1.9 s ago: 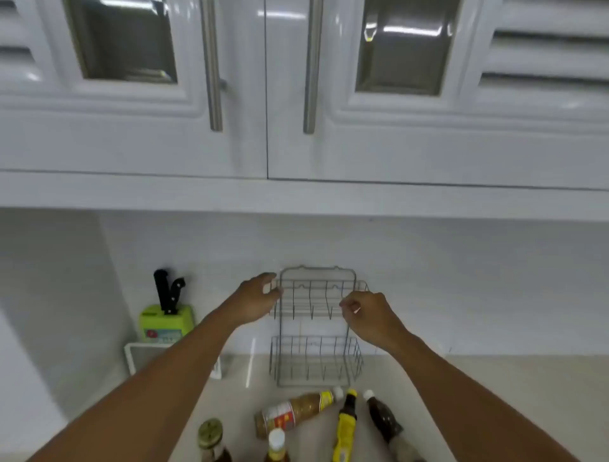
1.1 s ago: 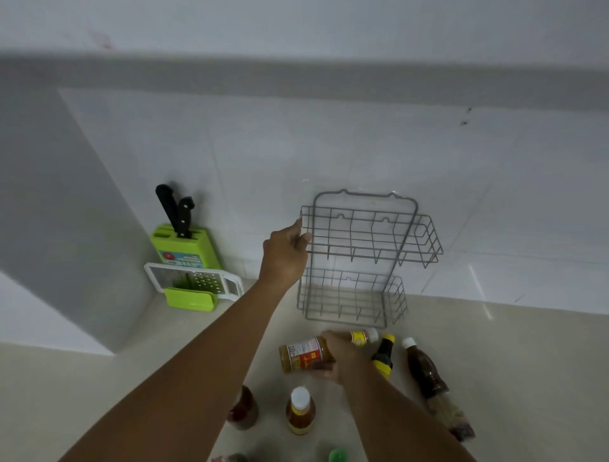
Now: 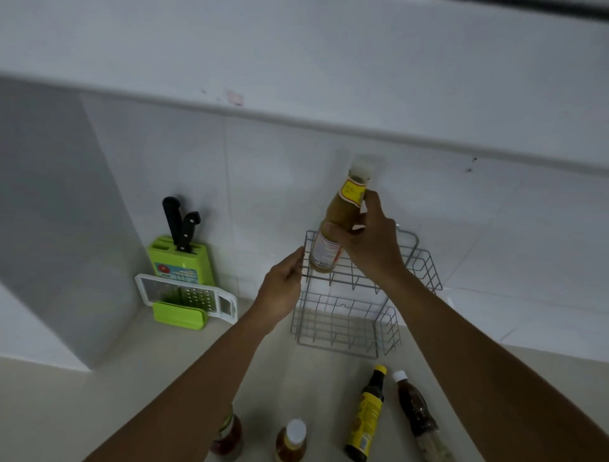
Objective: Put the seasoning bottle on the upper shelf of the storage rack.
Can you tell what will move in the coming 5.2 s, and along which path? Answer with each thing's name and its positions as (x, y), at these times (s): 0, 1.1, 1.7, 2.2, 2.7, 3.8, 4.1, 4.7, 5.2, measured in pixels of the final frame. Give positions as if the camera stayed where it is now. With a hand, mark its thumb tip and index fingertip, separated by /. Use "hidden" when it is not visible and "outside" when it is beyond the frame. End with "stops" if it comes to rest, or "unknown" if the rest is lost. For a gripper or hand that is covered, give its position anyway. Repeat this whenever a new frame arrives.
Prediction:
tall tan sauce bottle: (340, 219) (324, 228) (323, 229) (323, 234) stops
yellow-capped Maggi bottle: (366, 414) (366, 414) (366, 414) (366, 414) (374, 405) (391, 218) (370, 234) (351, 246) (351, 246)
dark fish sauce bottle with white cap: (420, 417) (420, 417) (420, 417) (420, 417) (423, 420) (446, 289) (434, 229) (387, 247) (380, 247)
left hand: (296, 269)/(305, 246) (299, 283)/(304, 248) (294, 283)/(293, 252) (391, 358)/(396, 345) (389, 414)/(360, 397) (413, 202)/(391, 187) (389, 236)/(372, 216) (374, 220)/(366, 200) (366, 219)/(357, 200)
right hand: (324, 227)/(347, 197) (302, 230)/(330, 206) (310, 238)/(337, 209) (425, 361)/(423, 353) (408, 427)/(427, 408) (429, 301)/(438, 278) (419, 245)/(431, 220) (381, 263)/(385, 241) (377, 266)/(380, 248)

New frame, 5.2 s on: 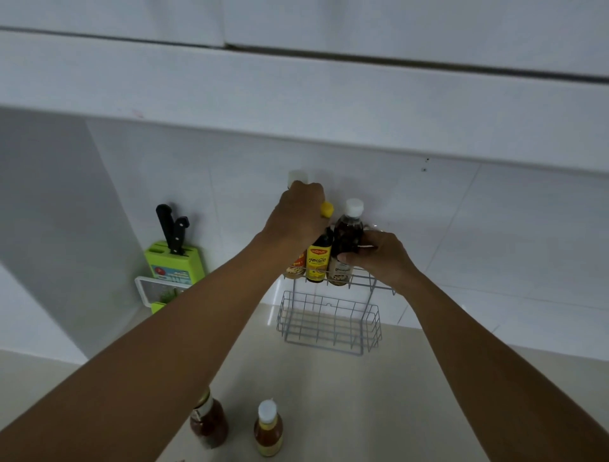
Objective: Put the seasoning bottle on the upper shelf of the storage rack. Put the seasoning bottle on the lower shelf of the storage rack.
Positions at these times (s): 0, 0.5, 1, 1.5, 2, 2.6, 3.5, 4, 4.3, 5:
red sauce bottle with gold cap: (207, 419) (207, 419) (207, 419) (202, 407) (195, 390) (204, 393) (289, 314) (297, 303) (291, 304) (286, 308)
left hand: (326, 216)/(319, 200) (284, 235)/(291, 219) (172, 442)/(200, 395) (212, 429)/(211, 426) (207, 411)/(214, 406) (231, 411)/(236, 399) (280, 333)/(275, 315) (273, 340)/(273, 319) (274, 339)/(276, 317) (271, 343)/(282, 317)
right hand: (343, 260)/(348, 244) (361, 256)/(363, 233) (195, 408)/(182, 371) (200, 405)/(188, 372) (207, 349)/(237, 333) (239, 327)/(246, 332) (262, 316)/(274, 320) (290, 314)/(294, 299) (287, 313)/(290, 299) (279, 297)/(290, 289)

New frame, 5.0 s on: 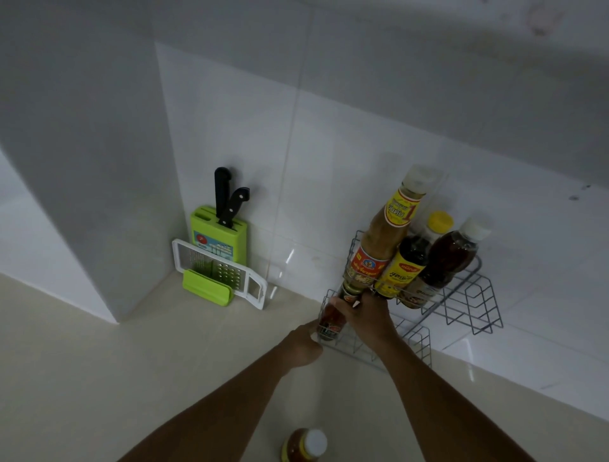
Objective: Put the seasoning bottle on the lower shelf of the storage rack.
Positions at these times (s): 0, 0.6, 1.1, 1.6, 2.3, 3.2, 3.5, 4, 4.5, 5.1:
small chili sauce bottle with yellow label: (304, 447) (304, 447) (304, 447) (312, 428) (350, 381) (353, 405) (352, 417) (375, 391) (392, 337) (366, 323)
left hand: (315, 350)/(327, 321) (314, 356)/(316, 327) (280, 391)/(302, 372) outside/(317, 414) (321, 416)/(329, 374) outside/(358, 415) outside/(360, 427) (360, 438)/(370, 378) (322, 359)/(325, 324) (327, 346)/(333, 324)
right hand: (331, 300)/(342, 292) (329, 303)/(345, 288) (314, 401)/(322, 374) (337, 452)/(349, 441) (414, 380)/(412, 414) (422, 416)/(420, 422) (430, 416)/(436, 456) (385, 399)/(382, 394) (386, 338)/(399, 334) (360, 317)/(368, 316)

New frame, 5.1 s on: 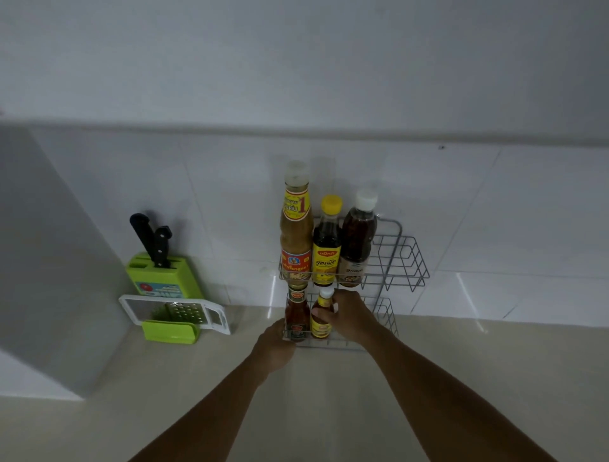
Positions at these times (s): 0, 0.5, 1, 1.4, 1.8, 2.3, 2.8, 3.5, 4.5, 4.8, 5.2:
small dark bottle with green label: outside outside outside outside outside outside outside outside (372, 325) (358, 316) (341, 321)
green bottle cap: outside outside outside outside outside outside (340, 447) hidden (395, 314) (367, 306) (345, 309)
left hand: (289, 349)/(296, 325) (290, 349)/(287, 323) (304, 373)/(313, 350) outside outside outside outside outside (295, 349)/(290, 326) (299, 346)/(295, 323) (292, 343)/(297, 325)
right hand: (314, 311)/(322, 307) (311, 318)/(323, 307) (339, 414)/(323, 395) outside outside outside outside/(318, 412) (353, 423)/(371, 429) (377, 324)/(383, 311) (363, 321)/(361, 300) (345, 324)/(343, 295)

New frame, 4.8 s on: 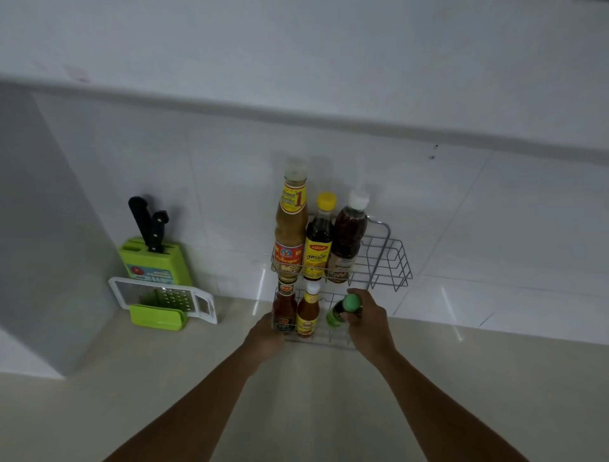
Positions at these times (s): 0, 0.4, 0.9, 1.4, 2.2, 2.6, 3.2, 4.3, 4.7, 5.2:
small dark bottle with green label: (343, 311) (326, 316) stops
green bottle cap: (352, 302) (331, 305) stops
dark sauce bottle with red-and-white cap: outside outside outside outside (241, 429) (245, 451) outside (335, 399) (374, 336) (353, 313)
left hand: (284, 337)/(282, 315) (277, 333)/(283, 317) (274, 336)/(274, 319) (217, 388)/(235, 363) (253, 455)/(267, 418) outside/(270, 431) outside/(294, 456) (334, 410)/(331, 360) (318, 374)/(305, 322) (283, 340)/(266, 304)
right hand: (347, 316)/(346, 296) (330, 319)/(329, 291) (341, 329)/(345, 302) outside (262, 374)/(287, 365) (313, 355)/(329, 393) (353, 368)/(369, 403) (373, 366)/(373, 378) (372, 325)/(375, 332) (348, 314)/(354, 313)

